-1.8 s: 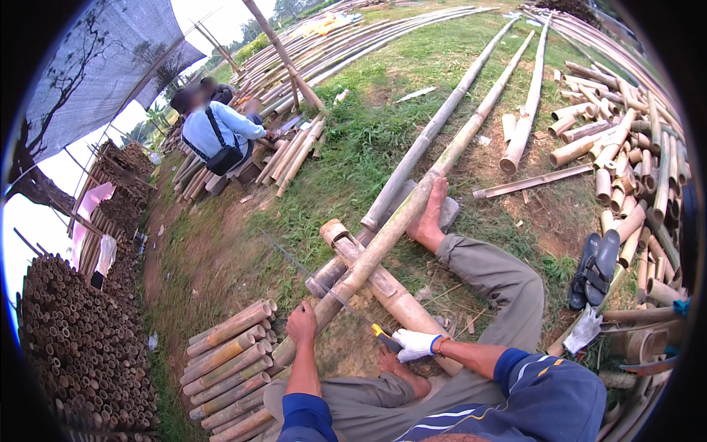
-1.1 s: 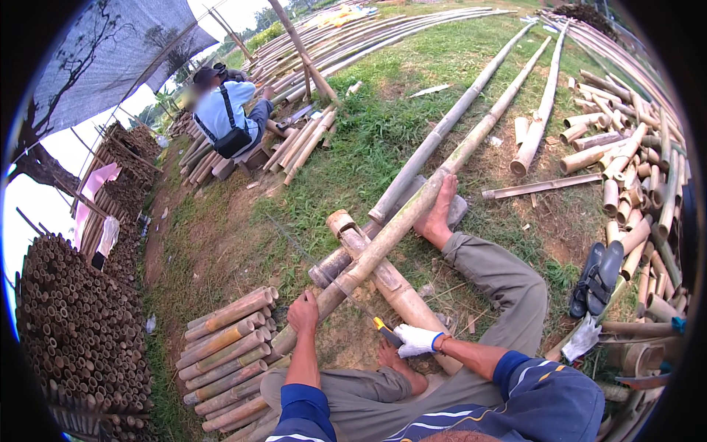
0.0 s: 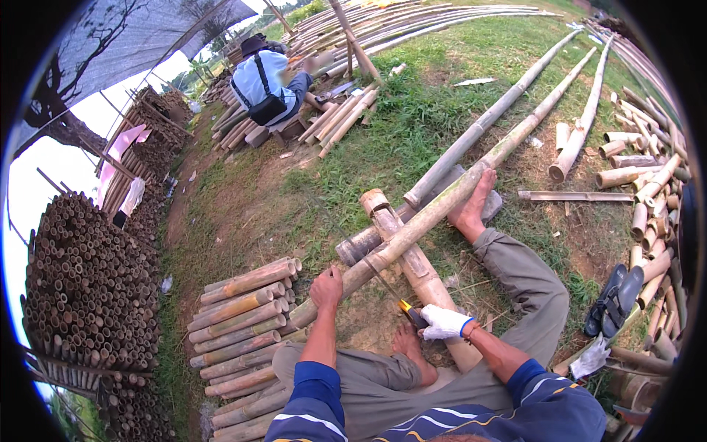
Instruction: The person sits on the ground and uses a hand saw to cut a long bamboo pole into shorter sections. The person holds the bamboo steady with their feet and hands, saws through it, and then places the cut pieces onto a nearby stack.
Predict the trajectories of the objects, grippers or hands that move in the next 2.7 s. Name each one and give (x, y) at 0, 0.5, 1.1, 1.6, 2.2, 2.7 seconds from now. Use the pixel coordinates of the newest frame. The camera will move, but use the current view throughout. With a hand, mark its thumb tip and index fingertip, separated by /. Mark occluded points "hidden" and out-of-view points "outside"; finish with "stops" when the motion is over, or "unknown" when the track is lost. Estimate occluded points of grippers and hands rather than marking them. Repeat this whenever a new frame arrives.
right hand: (422, 335)/(425, 320) (418, 316)/(422, 275) (421, 311)/(433, 267) (433, 291)/(443, 258) (430, 309)/(436, 281) (431, 310)/(436, 280)

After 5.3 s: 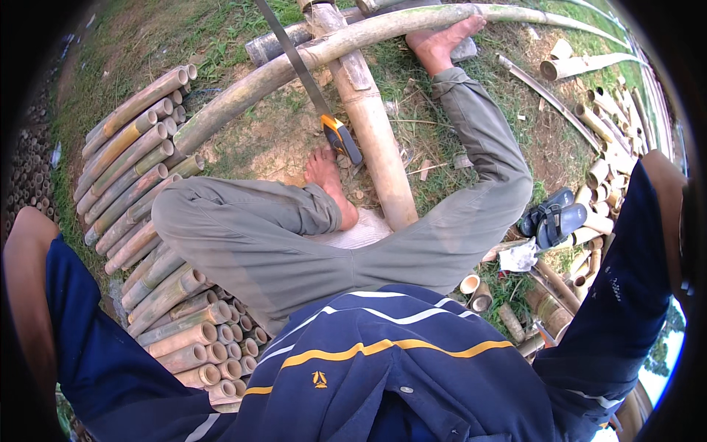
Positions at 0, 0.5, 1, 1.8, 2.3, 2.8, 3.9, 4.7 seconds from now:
hand saw with yellow and black handle: (300, 69) (300, 69) (300, 69) (293, 86) (294, 80) stops
right hand: (375, 10)/outside (377, 1)/outside (458, 56)/(454, 38) (337, 163)/(343, 150) (339, 161)/(345, 149) stops

